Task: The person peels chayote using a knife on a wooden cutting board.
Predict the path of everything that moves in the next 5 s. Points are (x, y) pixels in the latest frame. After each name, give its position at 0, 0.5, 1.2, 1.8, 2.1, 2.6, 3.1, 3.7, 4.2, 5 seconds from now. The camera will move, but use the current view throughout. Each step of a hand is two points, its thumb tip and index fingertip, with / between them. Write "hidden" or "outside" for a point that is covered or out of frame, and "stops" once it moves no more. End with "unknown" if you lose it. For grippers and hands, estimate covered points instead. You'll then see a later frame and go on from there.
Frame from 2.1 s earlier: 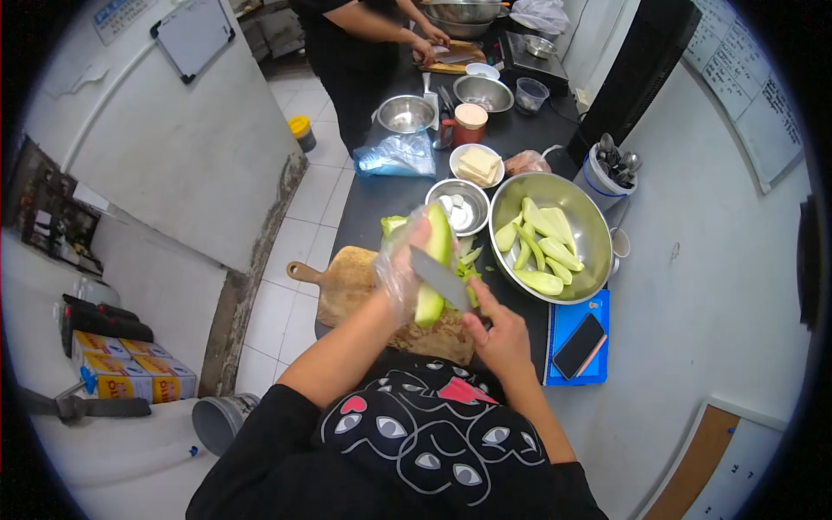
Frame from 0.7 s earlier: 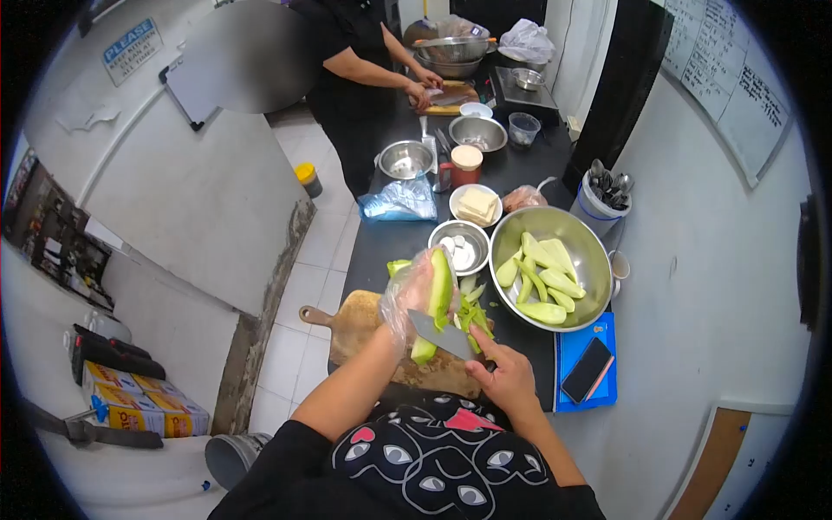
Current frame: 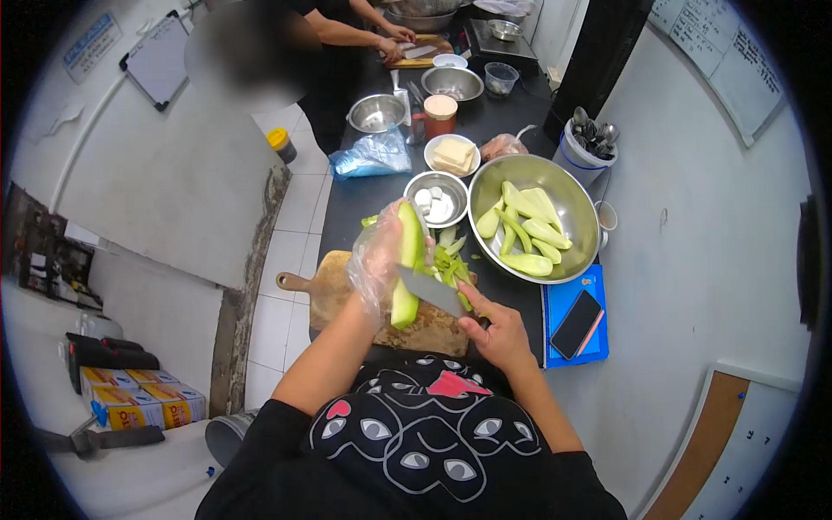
green chayote wedge: (410, 260) (414, 262) (412, 269) (416, 271) (423, 290) (428, 296) (424, 295) (422, 293) (396, 254) (387, 231)
kitchen knife with black handle: (441, 296) (442, 297) (445, 301) (443, 293) (442, 282) (445, 274) (446, 264) (461, 279) (448, 281) (438, 292)
left hand: (393, 213)/(407, 203) (398, 218)/(414, 208) (394, 223)/(414, 226) (401, 222)/(419, 221) (416, 235)/(428, 237) (418, 243)/(434, 251) (428, 247)/(441, 251) (416, 249)/(443, 250) (376, 214)/(398, 215) (362, 198)/(386, 199)
right hand: (458, 323)/(463, 287) (457, 324)/(466, 288) (463, 325)/(468, 293) (458, 319)/(466, 286) (455, 311)/(463, 281) (459, 299)/(466, 273) (460, 289)/(463, 276) (473, 287)/(461, 304) (465, 303)/(484, 273) (454, 320)/(467, 280)

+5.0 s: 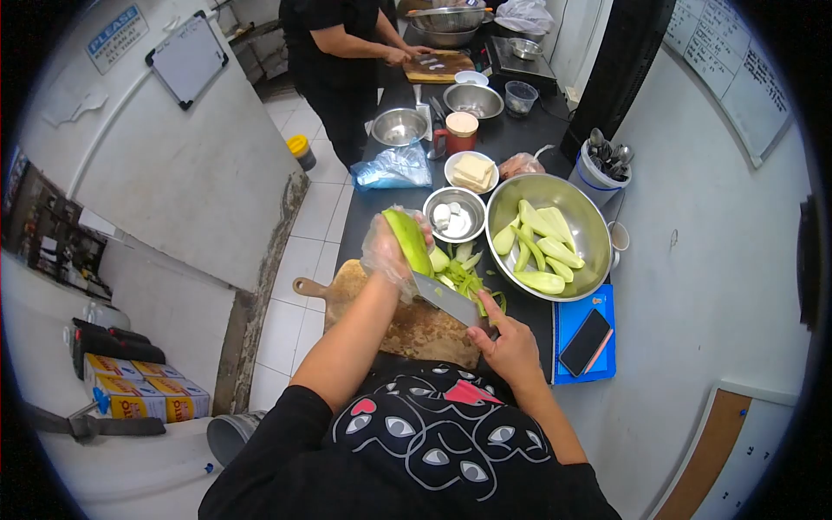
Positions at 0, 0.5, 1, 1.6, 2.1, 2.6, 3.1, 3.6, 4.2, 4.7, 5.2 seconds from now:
green chayote wedge: (408, 243) (431, 253) (440, 266) (423, 255) (432, 264) (431, 268) (436, 277) (431, 273) (439, 286) (443, 290) (431, 273)
kitchen knife with black handle: (455, 304) (441, 304) (456, 303) (458, 320) (458, 317) (449, 314) (452, 307) (454, 306) (452, 289) (459, 271) (461, 316)
left hand: (385, 210)/(408, 212) (405, 213)/(433, 219) (412, 223)/(443, 228) (402, 214)/(436, 216) (412, 215)/(445, 225) (407, 222)/(435, 228) (420, 230)/(443, 237) (413, 224)/(440, 231) (417, 233)/(443, 242) (418, 239)/(457, 249) (410, 224)/(442, 231)
right hand: (468, 332)/(483, 294) (457, 329)/(469, 288) (471, 330)/(482, 292) (475, 344)/(483, 307) (475, 342)/(482, 304) (467, 342)/(477, 301) (468, 333)/(478, 296) (467, 334)/(479, 294) (463, 317)/(476, 283) (470, 297)/(477, 273) (479, 338)/(482, 309)

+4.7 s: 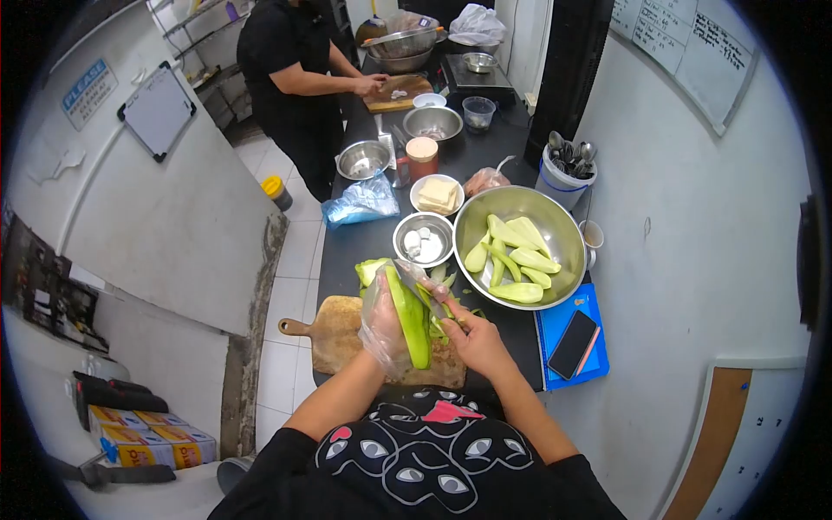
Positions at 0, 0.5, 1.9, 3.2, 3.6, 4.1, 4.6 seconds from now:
green chayote wedge: (411, 317) (401, 301) (411, 316) (414, 326) (414, 327) (417, 327) (421, 312)
kitchen knife with black handle: (426, 296) (435, 339) (442, 303) (439, 317) (439, 315) (441, 310) (434, 303)
left hand: (380, 272)/(419, 276) (375, 257)/(407, 260) (389, 269)/(419, 277) (393, 273)/(418, 280) (400, 277)/(419, 283) (398, 285)/(426, 283) (386, 277)/(411, 275)
right hand: (439, 320)/(444, 296) (455, 358)/(455, 330) (452, 325)/(457, 304) (449, 335)/(457, 314) (450, 335)/(459, 314) (450, 331)/(455, 313) (426, 342)/(440, 310)

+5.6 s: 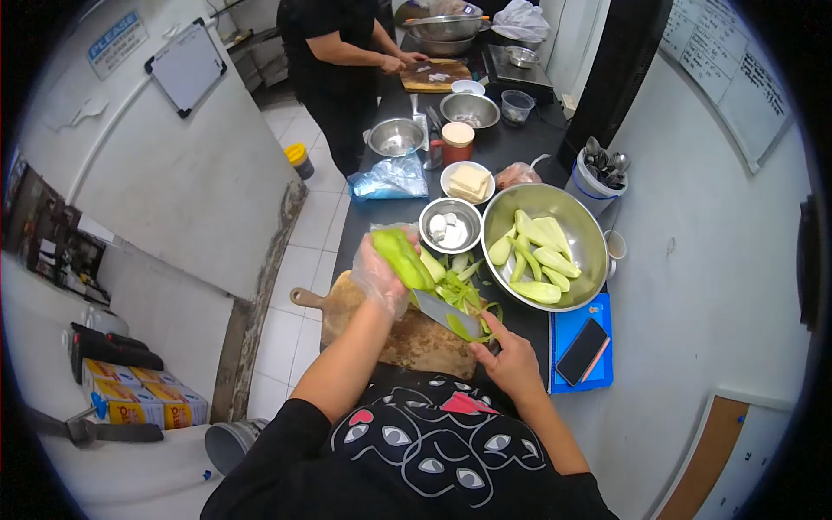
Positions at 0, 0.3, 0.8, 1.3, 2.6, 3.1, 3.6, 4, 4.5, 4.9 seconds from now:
green chayote wedge: (402, 260) (400, 255) (394, 246) (399, 255) (424, 282) (431, 288) (403, 260) (401, 257) (427, 270) (416, 273)
kitchen knife with black handle: (452, 318) (454, 311) (450, 309) (449, 308) (420, 309) (453, 279) (446, 316) (447, 315) (424, 314) (460, 302)
left hand: (367, 233)/(400, 229) (362, 234)/(396, 225) (350, 225)/(385, 214) (356, 232)/(392, 223) (391, 250)/(424, 252) (394, 253)/(423, 250) (371, 229)/(404, 226) (369, 215)/(397, 217) (400, 232)/(427, 240) (397, 230)/(411, 232)
right hand: (473, 346)/(486, 315) (472, 342)/(487, 310) (465, 343)/(480, 313) (463, 343)/(484, 306) (444, 341)/(460, 297) (460, 314)/(468, 286) (467, 346)/(474, 313) (468, 347)/(477, 313) (455, 342)/(461, 306) (479, 332)/(481, 301)

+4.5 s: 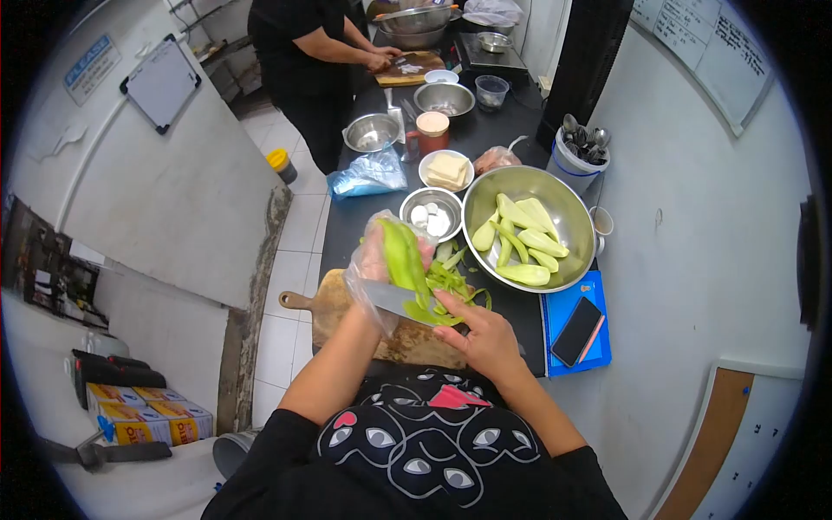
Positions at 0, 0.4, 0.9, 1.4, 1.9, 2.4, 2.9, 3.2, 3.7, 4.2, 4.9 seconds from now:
green chayote wedge: (404, 260) (393, 264) (382, 257) (391, 261) (394, 267) (398, 275) (409, 285) (409, 284) (411, 280) (398, 269) (404, 277)
kitchen knife with black handle: (404, 304) (440, 290) (435, 310) (438, 319) (435, 316) (433, 305) (437, 279) (442, 276) (450, 279) (443, 325) (439, 332)
left hand: (374, 224)/(402, 231) (370, 222)/(385, 223) (356, 216)/(382, 217) (373, 215)/(396, 220) (379, 219)/(399, 220) (381, 224)/(403, 231) (381, 236)/(406, 229) (379, 235)/(395, 224) (383, 242)/(398, 222) (377, 225)/(399, 223) (386, 230)/(404, 226)
right hand: (438, 331)/(441, 294) (462, 319)/(461, 287) (465, 337)/(466, 301) (469, 343)/(468, 307) (466, 344)/(466, 306) (461, 335)/(464, 296) (459, 313)/(465, 276) (457, 306)/(463, 275) (464, 298)/(451, 295) (472, 353)/(472, 319) (468, 357)/(468, 321)

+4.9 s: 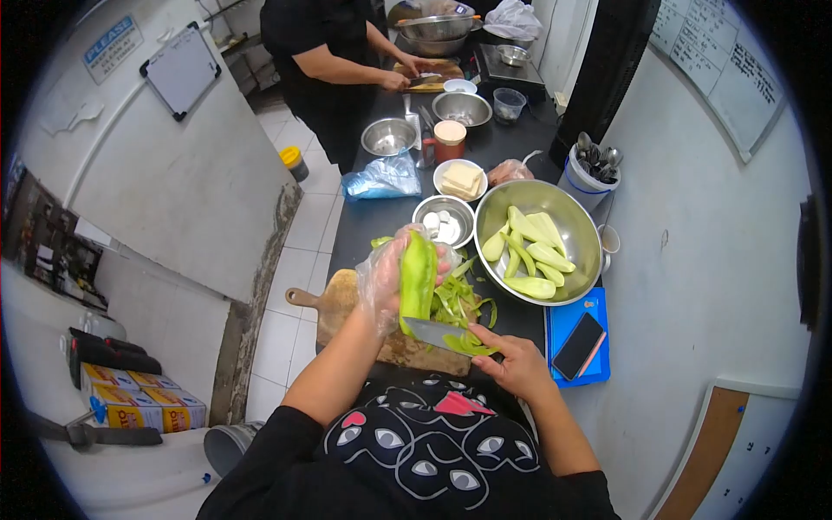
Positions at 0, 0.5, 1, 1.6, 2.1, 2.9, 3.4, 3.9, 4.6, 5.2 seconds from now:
kitchen knife with black handle: (447, 337) (442, 325) (438, 311) (433, 295) (432, 284) (439, 295) (434, 302) (436, 298) (448, 284) (438, 298)
left hand: (403, 233)/(421, 232) (402, 237)/(420, 235) (383, 231)/(416, 230) (377, 247)/(408, 239) (370, 247)/(399, 237) (379, 241)/(413, 243) (387, 241)/(423, 249) (388, 243)/(423, 250) (388, 258)/(418, 247) (394, 254)/(411, 238)
right hand: (474, 363)/(476, 328) (466, 354)/(472, 317) (461, 342)/(473, 303) (458, 325)/(471, 286) (450, 316)/(456, 290) (458, 329)/(467, 292) (457, 334)/(463, 297) (462, 332)/(467, 295) (456, 314)/(461, 284) (461, 327)/(468, 294)

